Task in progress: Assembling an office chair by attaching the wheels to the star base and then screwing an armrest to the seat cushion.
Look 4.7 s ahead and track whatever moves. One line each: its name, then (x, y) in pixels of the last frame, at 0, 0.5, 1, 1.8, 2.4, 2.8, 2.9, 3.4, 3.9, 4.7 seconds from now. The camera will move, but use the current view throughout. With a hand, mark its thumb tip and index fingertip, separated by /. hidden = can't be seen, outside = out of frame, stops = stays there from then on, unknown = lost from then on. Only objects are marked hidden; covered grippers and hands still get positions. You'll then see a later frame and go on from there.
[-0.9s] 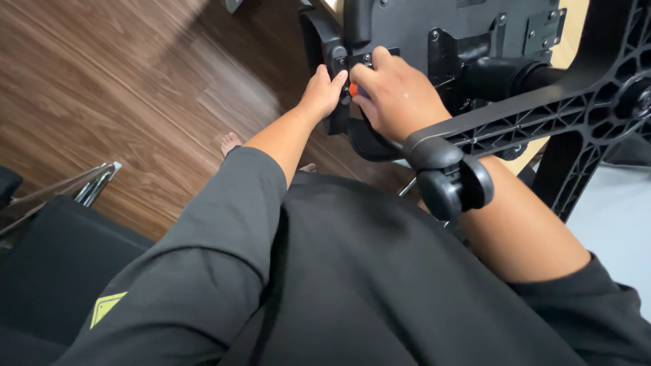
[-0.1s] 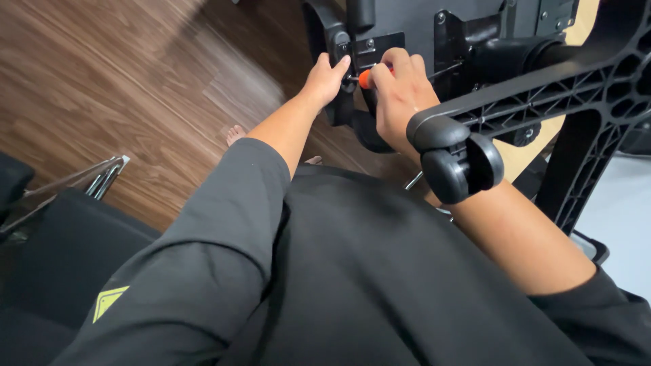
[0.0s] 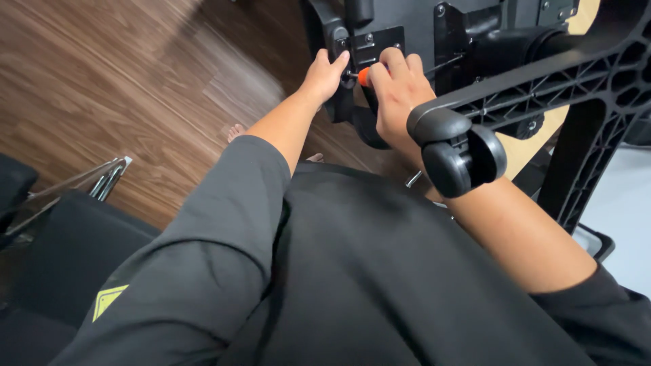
orange and blue screwdriver: (370, 76) (366, 75) (359, 75) (369, 73) (367, 83) (358, 80) (362, 84) (372, 75) (377, 81) (381, 82)
left hand: (347, 53)/(338, 61) (346, 53)/(337, 58) (345, 49)/(334, 53) (344, 49)/(335, 55) (347, 52)/(334, 54) (346, 52)/(336, 58) (346, 52)/(335, 57) (348, 51)/(329, 50) (350, 50)/(334, 51) (350, 49)/(340, 54)
right hand: (381, 92)/(372, 78) (364, 86)/(372, 75) (357, 77)/(378, 60) (360, 71)/(379, 55) (365, 95)/(388, 82) (361, 84)/(377, 81) (366, 91)/(378, 75) (366, 84)/(382, 66) (371, 80)/(398, 69) (373, 80)/(395, 79)

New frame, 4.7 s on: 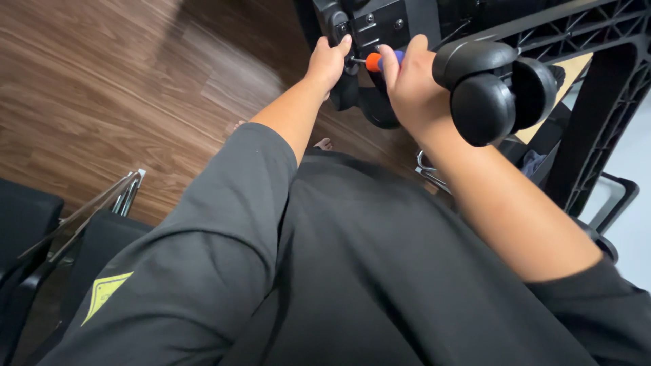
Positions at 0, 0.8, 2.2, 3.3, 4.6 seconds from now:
right hand: (376, 61)/(399, 57) (373, 76)/(397, 62) (372, 72)/(394, 56) (374, 60)/(399, 49) (371, 71)/(394, 62)

